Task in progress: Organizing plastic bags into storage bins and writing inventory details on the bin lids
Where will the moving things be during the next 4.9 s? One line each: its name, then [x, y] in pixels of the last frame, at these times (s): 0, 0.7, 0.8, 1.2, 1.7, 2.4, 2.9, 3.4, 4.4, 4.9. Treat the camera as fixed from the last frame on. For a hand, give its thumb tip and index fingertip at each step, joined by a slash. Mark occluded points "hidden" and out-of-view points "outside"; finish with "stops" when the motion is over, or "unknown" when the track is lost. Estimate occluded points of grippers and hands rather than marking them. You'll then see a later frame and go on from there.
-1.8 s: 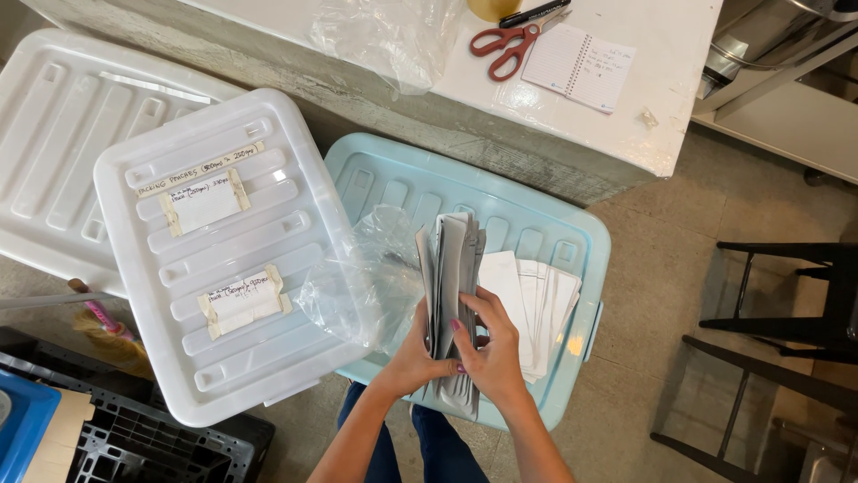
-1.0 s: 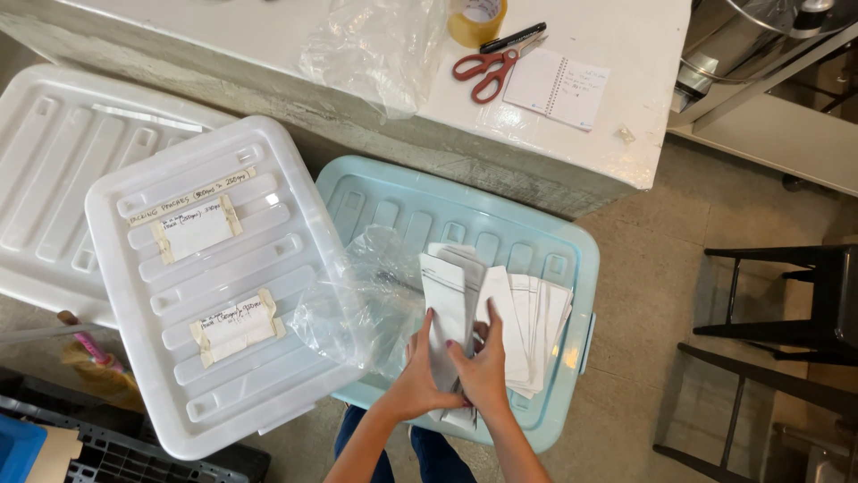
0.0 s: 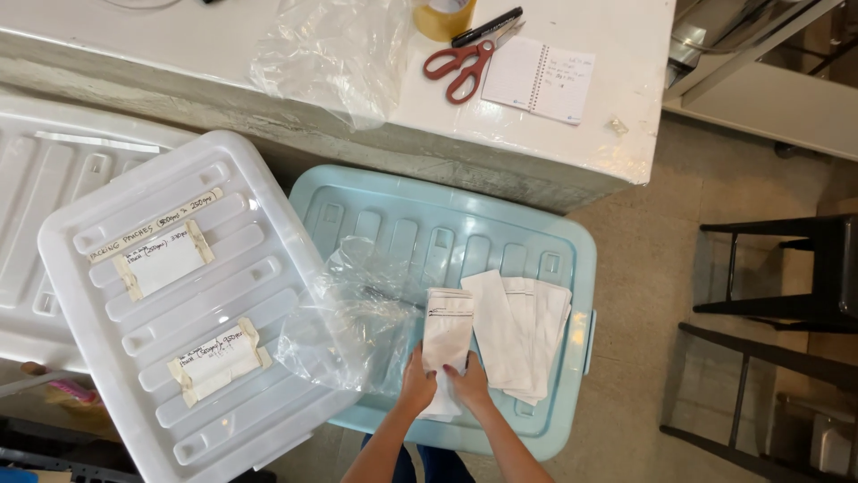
crumpled clear plastic bag: [346, 322] [332, 254] [334, 255] [335, 243] stops
slim dark pen: [395, 301] [395, 301] [395, 301] [379, 271] [435, 267] [542, 255] [625, 87] [604, 61] [618, 62] [623, 63]
left hand: [430, 371]/[422, 338] [357, 316]/[352, 274] [356, 312]/[351, 276] [351, 335]/[355, 317] [409, 294]/[412, 300] [508, 215]/[517, 189] [546, 159]/[553, 122] [547, 160]/[543, 136] [546, 157]/[553, 129] [546, 158]/[553, 129]
right hand: [445, 363]/[460, 353] [408, 354]/[400, 341] [405, 336]/[398, 313] [392, 306]/[404, 299] [470, 311]/[459, 315] [538, 244]/[516, 246] [605, 90]/[587, 114] [585, 74]/[578, 102] [602, 83]/[591, 107] [609, 87]/[595, 110]

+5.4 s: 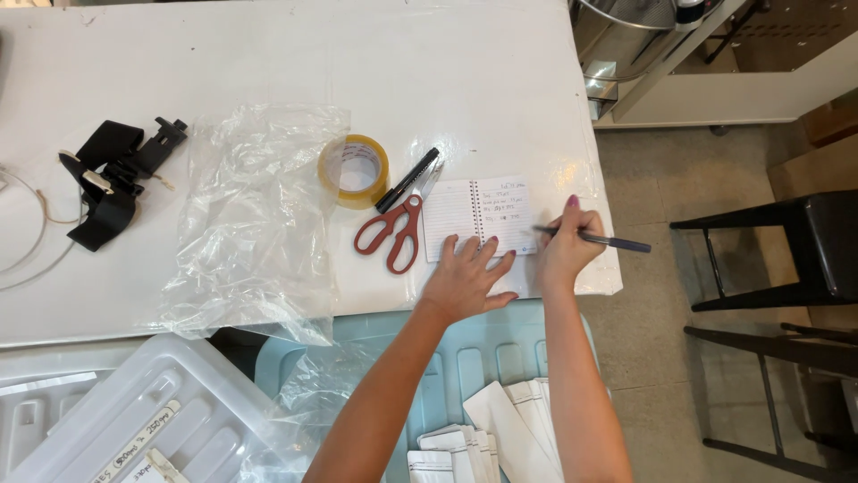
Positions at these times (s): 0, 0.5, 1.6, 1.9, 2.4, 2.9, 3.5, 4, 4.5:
slim dark pen: [593, 239] [500, 255] [429, 240] [447, 266] stops
black permanent marker: [406, 180] [406, 180] [406, 180] [407, 183] [413, 170] [419, 342] outside outside outside
white bin lid with taped labels: [150, 432] [150, 432] [150, 432] [150, 432] [150, 432] [150, 432] [150, 432] [150, 432] outside
left hand: [516, 294]/[509, 256] [502, 337]/[485, 323] outside outside outside outside outside outside outside
right hand: [576, 199]/[567, 229] [500, 262]/[505, 254] [441, 235]/[450, 210] [417, 194]/[414, 181] [425, 171]/[414, 157] unknown

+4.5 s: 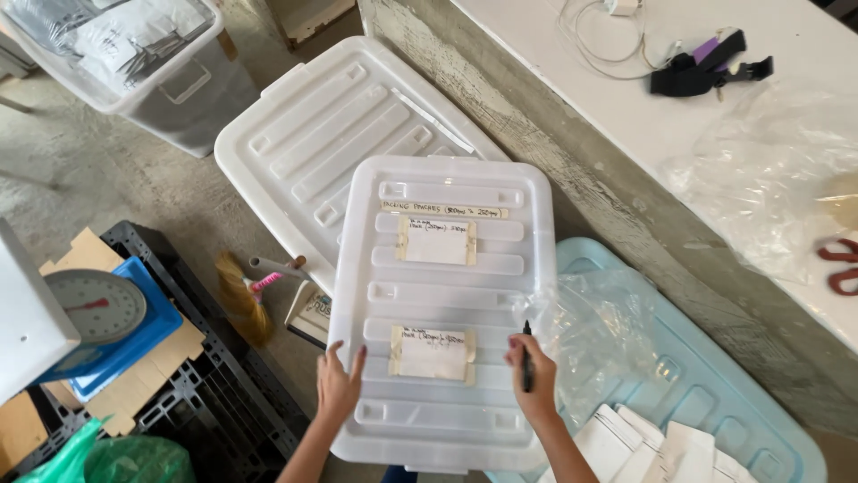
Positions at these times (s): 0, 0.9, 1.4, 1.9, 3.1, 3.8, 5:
black permanent marker: [527, 357] [552, 366] [555, 427] outside [565, 266] [684, 270] [635, 252]
white bin lid with taped labels: [440, 306] [443, 305] [428, 307] [530, 309] [602, 341] [621, 346] [623, 346]
left hand: [366, 350]/[341, 343] [356, 352]/[357, 337] outside/[360, 429] [406, 425]/[419, 380] [489, 318]/[476, 330] [495, 327]/[489, 341] [494, 331]/[495, 345]
right hand: [514, 345]/[506, 341] [535, 361]/[551, 359] [550, 411]/[554, 415] [701, 463]/[703, 472] [541, 269]/[569, 264] [710, 255]/[664, 247] [616, 224]/[623, 250]

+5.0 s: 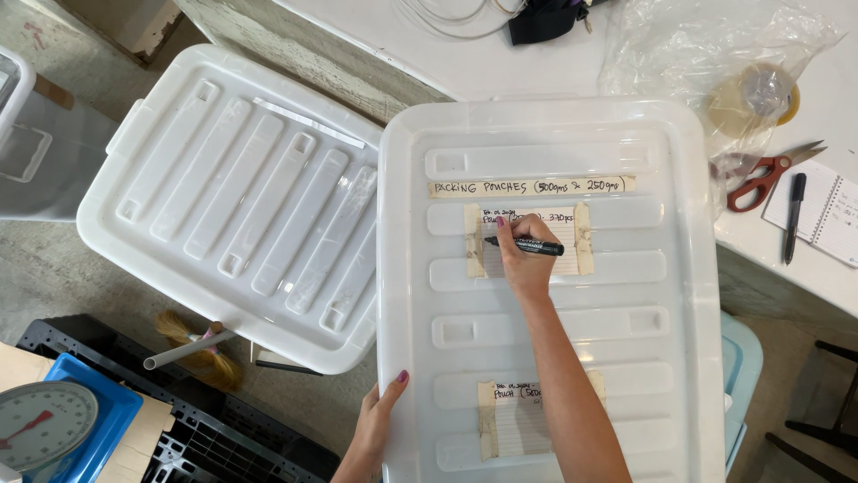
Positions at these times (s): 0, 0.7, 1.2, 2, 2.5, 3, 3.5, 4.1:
black permanent marker: [526, 246] [529, 244] [530, 246] [536, 245] [556, 245] [550, 247] [557, 249] [558, 250]
right hand: [502, 218]/[515, 244] [510, 221]/[519, 244] [515, 221]/[524, 246] [524, 219]/[531, 246] [542, 218]/[545, 244] [533, 223]/[539, 248] [543, 222]/[548, 248] [544, 224]/[548, 249]

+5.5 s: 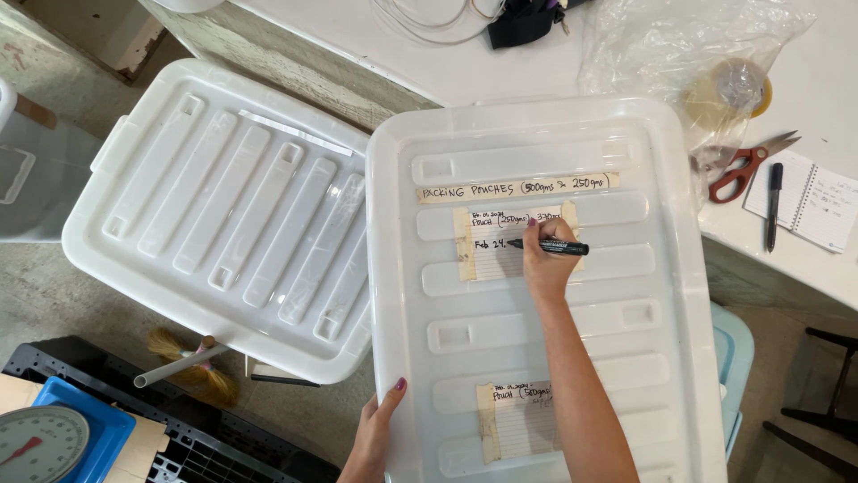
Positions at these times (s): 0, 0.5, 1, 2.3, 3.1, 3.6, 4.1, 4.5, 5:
black permanent marker: [550, 246] [554, 248] [560, 247] [531, 265] [522, 264] stops
right hand: [535, 222]/[540, 246] [543, 224]/[549, 249] [548, 224]/[553, 249] [509, 236]/[519, 263] [504, 237]/[510, 263] stops

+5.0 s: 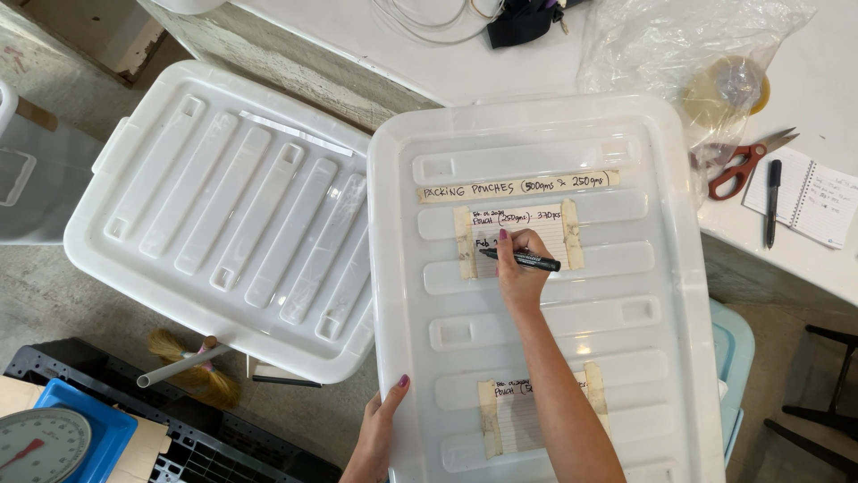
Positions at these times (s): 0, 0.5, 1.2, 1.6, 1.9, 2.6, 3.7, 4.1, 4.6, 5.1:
black permanent marker: [520, 258] [520, 259] [521, 260] [527, 261] [532, 260] [524, 263] [528, 261] [529, 262] [545, 261] [539, 262]
right hand: [504, 232]/[509, 257] [503, 232]/[510, 257] [505, 234]/[510, 257] [513, 233]/[517, 258] [517, 233]/[522, 258] [508, 238]/[516, 261] [516, 236]/[521, 260] [518, 237]/[522, 262] [532, 236]/[535, 259] [526, 238]/[532, 262]

